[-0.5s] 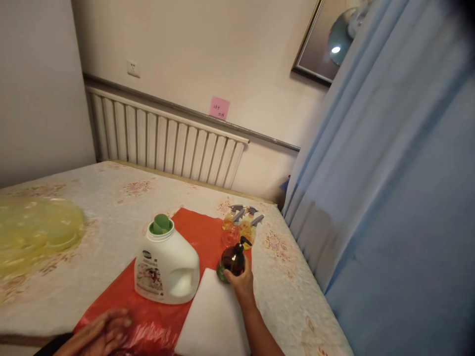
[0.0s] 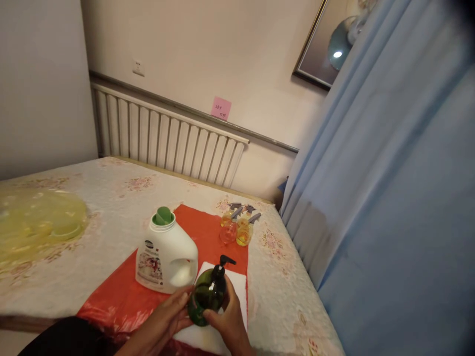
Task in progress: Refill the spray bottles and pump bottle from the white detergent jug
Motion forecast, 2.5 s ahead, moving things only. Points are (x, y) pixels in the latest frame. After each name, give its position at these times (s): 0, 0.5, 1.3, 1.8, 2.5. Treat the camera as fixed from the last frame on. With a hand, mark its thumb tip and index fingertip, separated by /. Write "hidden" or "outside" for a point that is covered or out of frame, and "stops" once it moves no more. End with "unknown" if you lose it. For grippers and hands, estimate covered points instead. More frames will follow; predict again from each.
dark green pump bottle: (207, 298) (211, 301) (201, 319) (200, 322) (200, 326)
left hand: (188, 290)/(200, 285) (198, 298)/(199, 284) (204, 306)/(209, 278) (203, 308)/(206, 286) (200, 309)/(205, 289)
right hand: (205, 315)/(218, 272) (206, 322)/(221, 277) (193, 352)/(207, 288) outside/(207, 290) outside/(208, 291)

